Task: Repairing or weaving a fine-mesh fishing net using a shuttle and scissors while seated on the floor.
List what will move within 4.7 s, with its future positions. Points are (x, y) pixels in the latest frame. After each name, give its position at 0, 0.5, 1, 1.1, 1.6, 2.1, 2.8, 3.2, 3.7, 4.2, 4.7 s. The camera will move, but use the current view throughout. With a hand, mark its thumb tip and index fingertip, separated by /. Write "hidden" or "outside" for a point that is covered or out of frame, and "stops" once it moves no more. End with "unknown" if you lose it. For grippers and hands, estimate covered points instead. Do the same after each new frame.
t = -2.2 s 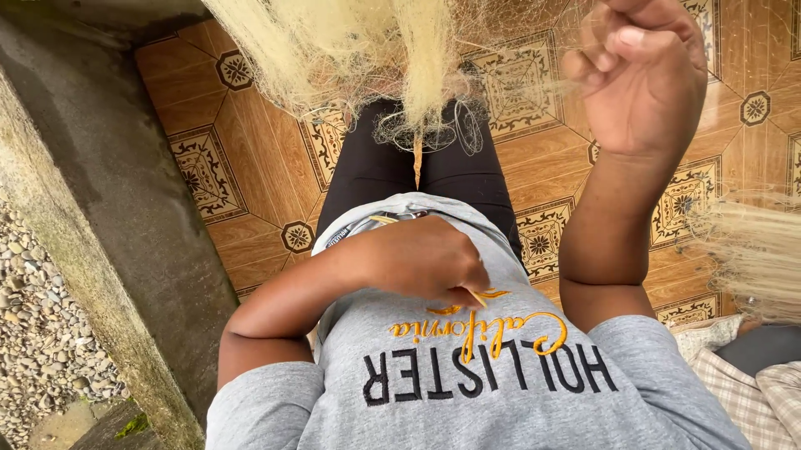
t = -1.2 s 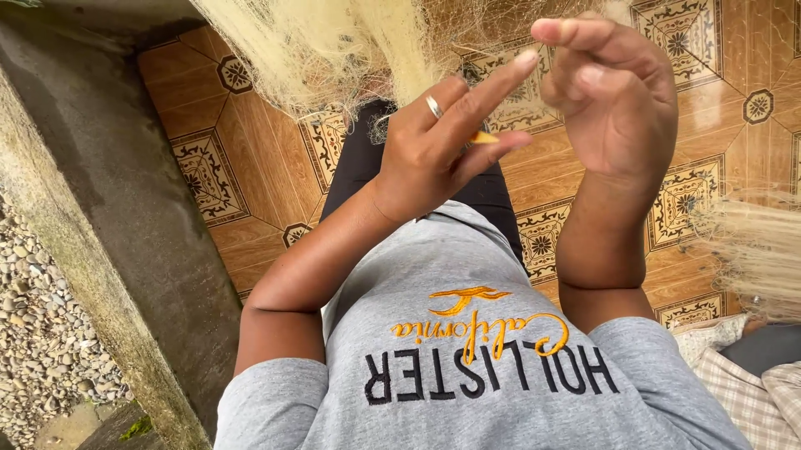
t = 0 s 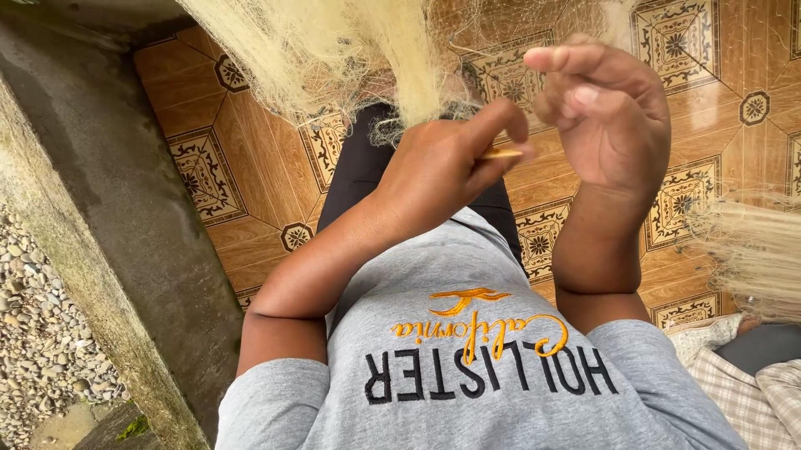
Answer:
pale yellow fishing net: (388, 50) (385, 51) (385, 53) (386, 54) (384, 55) (384, 47) (383, 47) (376, 48) (371, 44) (372, 24) (379, 27)
yellow netting shuttle: (461, 153) (430, 163) (460, 211) (468, 230) (446, 219) (453, 107) (424, 116) (431, 124) (422, 99) (438, 83) (450, 99)
left hand: (524, 158)/(510, 141) (480, 155)/(461, 165) (531, 199)/(487, 207) (537, 220)/(493, 224) (493, 209)/(480, 220) (510, 95)/(512, 59) (461, 94)/(462, 99) (484, 82)/(463, 89) (464, 57)/(468, 60) (476, 45)/(474, 63) (498, 62)/(494, 61)
right hand: (577, 89)/(563, 59) (596, 79)/(590, 45) (574, 75)/(569, 43) (578, 72)/(576, 44) (573, 61)/(571, 33) (576, 69)/(571, 27) (544, 50)/(530, 44) (513, 71)/(506, 78) (538, 50)/(527, 70) (540, 72)/(512, 80) (548, 76)/(536, 89)

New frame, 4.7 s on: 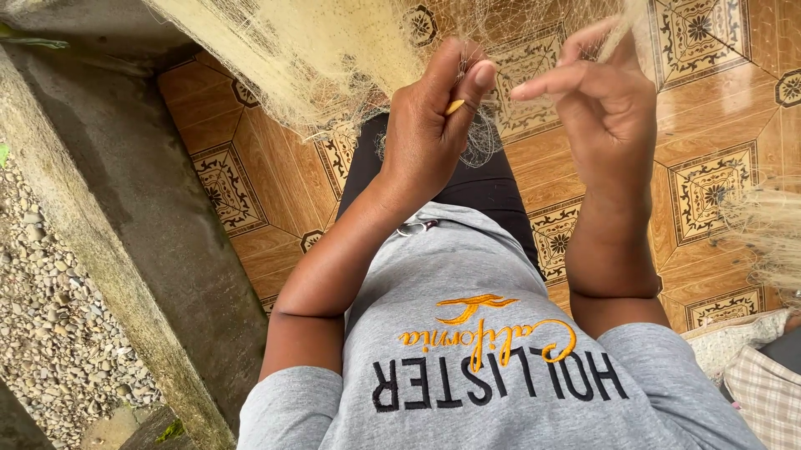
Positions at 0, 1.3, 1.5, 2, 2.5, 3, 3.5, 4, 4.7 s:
pale yellow fishing net: (369, 48) (357, 26) (358, 26) (360, 29) (358, 31) (359, 34) (357, 37) stops
yellow netting shuttle: (443, 114) (424, 117) (425, 115) (425, 116) (429, 117) (434, 122) (429, 120) (435, 134) (419, 115)
left hand: (487, 76)/(486, 73) (485, 93)/(486, 97) (484, 91)/(487, 94) (481, 93)/(483, 99) (481, 90)/(488, 92) (499, 119)/(488, 113) (489, 100)/(494, 99) (498, 119)/(496, 119) (477, 97)/(477, 103)
right hand: (544, 84)/(531, 98) (529, 82)/(509, 82) (525, 85)/(516, 83) (517, 92)/(512, 89) (524, 101)/(525, 99) (522, 107)/(521, 102) (520, 108)/(528, 110) (511, 103)/(516, 103) (520, 95)/(514, 93)

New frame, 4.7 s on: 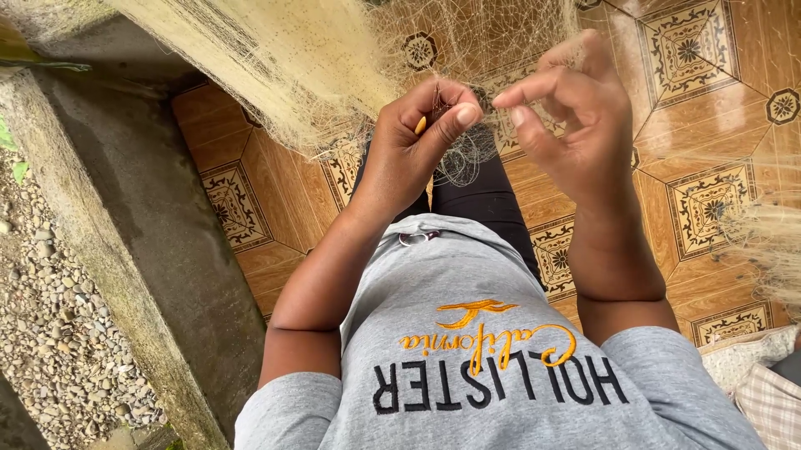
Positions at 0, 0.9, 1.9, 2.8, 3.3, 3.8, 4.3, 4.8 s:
pale yellow fishing net: (357, 56) (355, 57) (358, 57) (370, 65) (370, 69) (371, 72) (366, 68) (355, 64)
yellow netting shuttle: (419, 129) (421, 125) (415, 124) (378, 175) (379, 199) (401, 265) (409, 162) (419, 118)
left hand: (473, 112)/(474, 118) (487, 119)/(477, 118) (467, 105)/(467, 104) (403, 131)/(399, 111) (439, 184)/(391, 126) (464, 288)/(461, 283) (481, 141)/(466, 124) (481, 83)/(482, 76)
right hand: (514, 110)/(509, 108) (510, 96)/(500, 90) (520, 95)/(505, 79) (526, 96)/(521, 98) (539, 96)/(532, 99) (523, 96)/(516, 101) (508, 111)/(508, 113) (512, 103)/(509, 103)

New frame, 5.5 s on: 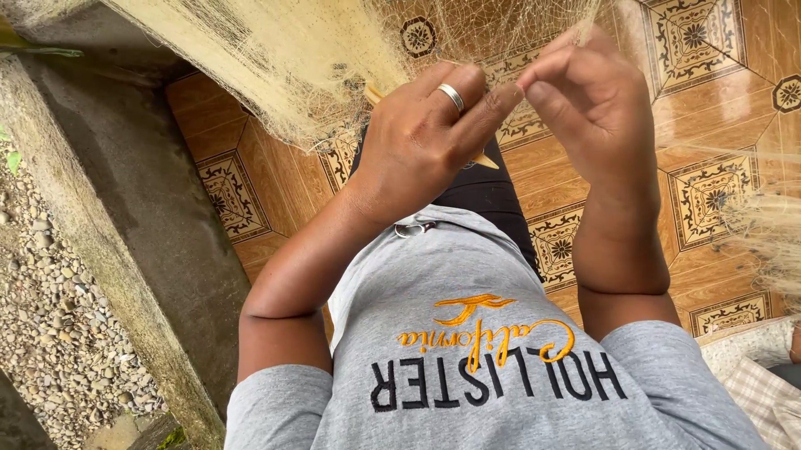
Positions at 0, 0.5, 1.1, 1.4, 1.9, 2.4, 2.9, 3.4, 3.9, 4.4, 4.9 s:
pale yellow fishing net: (350, 50) (353, 46) (356, 48) (356, 44) (353, 41) (367, 45) (369, 24) (367, 23) (365, 31) (369, 41) (365, 38)
yellow netting shuttle: (431, 127) (428, 104) (424, 104) (432, 100) (449, 88) (413, 233) (431, 143) (446, 142) (445, 146) (450, 156) (439, 159)
left hand: (491, 110)/(522, 82) (502, 91)/(512, 64) (493, 95)/(498, 71) (503, 87)/(514, 50) (524, 75)/(556, 34) (483, 261)/(509, 193) (478, 122)/(486, 103) (505, 100)/(502, 80) (483, 87)/(494, 82) (492, 95)/(501, 104) (467, 99)/(480, 97)
right hand: (529, 85)/(523, 87) (522, 86)/(517, 89) (523, 75)/(520, 89) (526, 105)/(529, 102) (501, 121)/(504, 100) (527, 100)/(539, 96) (525, 95)/(525, 91) (518, 97)/(517, 93) (530, 82)/(519, 89) (534, 83)/(520, 101) (532, 82)/(509, 95)

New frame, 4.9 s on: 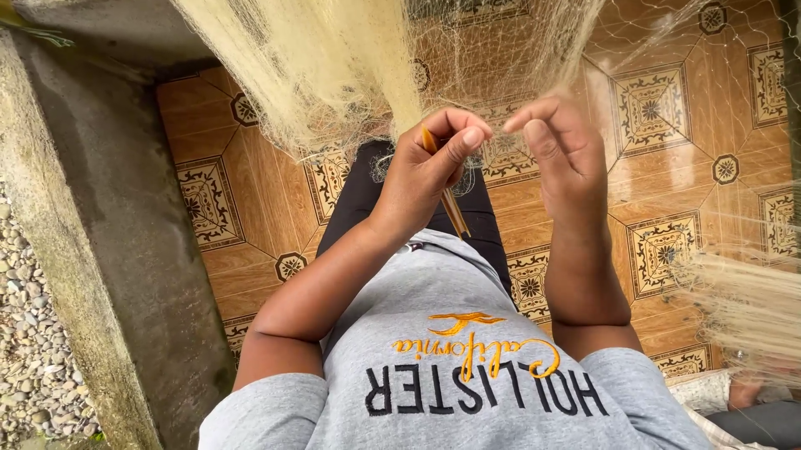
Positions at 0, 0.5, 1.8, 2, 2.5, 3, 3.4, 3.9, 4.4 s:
pale yellow fishing net: (388, 65) (395, 68) (392, 76) (394, 77) (393, 75) (394, 70) (398, 72) (403, 71) (401, 58)
yellow netting shuttle: (444, 183) (446, 191) (446, 172) (451, 177) (450, 180) (458, 182) (460, 183) (422, 184) (450, 235)
left hand: (477, 131)/(487, 131) (465, 139)/(475, 116) (481, 118)/(488, 126) (475, 122)/(493, 123) (471, 123)/(481, 133) (477, 124)/(492, 131) (476, 119)/(490, 125) (428, 120)/(446, 109) (498, 238)/(494, 244)
right hand: (534, 124)/(511, 133) (524, 105)/(552, 131) (525, 120)/(512, 114) (523, 119)/(511, 116) (515, 112)/(495, 116) (502, 113)/(505, 119) (527, 118)/(521, 115) (576, 104)/(573, 104) (559, 107)/(569, 119)

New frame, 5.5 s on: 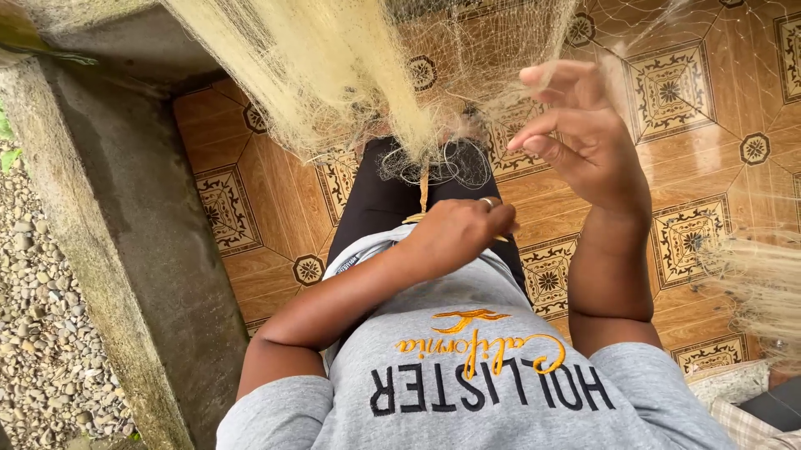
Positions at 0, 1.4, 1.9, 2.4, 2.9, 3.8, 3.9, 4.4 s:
pale yellow fishing net: (382, 65) (375, 87) (386, 109) (381, 99) (385, 90) (385, 105) stops
yellow netting shuttle: (456, 228) (401, 191) (414, 205) (422, 180) stops
scissors with maroon and white handles: (415, 244) (415, 244) (415, 244) (418, 238) (418, 237) (465, 261) (467, 258) (451, 234)
left hand: (507, 230)/(501, 223) (392, 187)/(412, 163) (417, 196)/(403, 167) (411, 237)/(414, 224) (405, 243)/(408, 241) (431, 293)/(439, 288) (431, 278)/(433, 289) (437, 278)/(460, 238)
right hand: (524, 144)/(520, 154) (511, 136)/(546, 112) (485, 138)/(488, 135) (509, 144)/(500, 146) (524, 131)/(523, 144) (545, 141)/(546, 154) (539, 141)/(548, 158) (531, 160)/(536, 177)

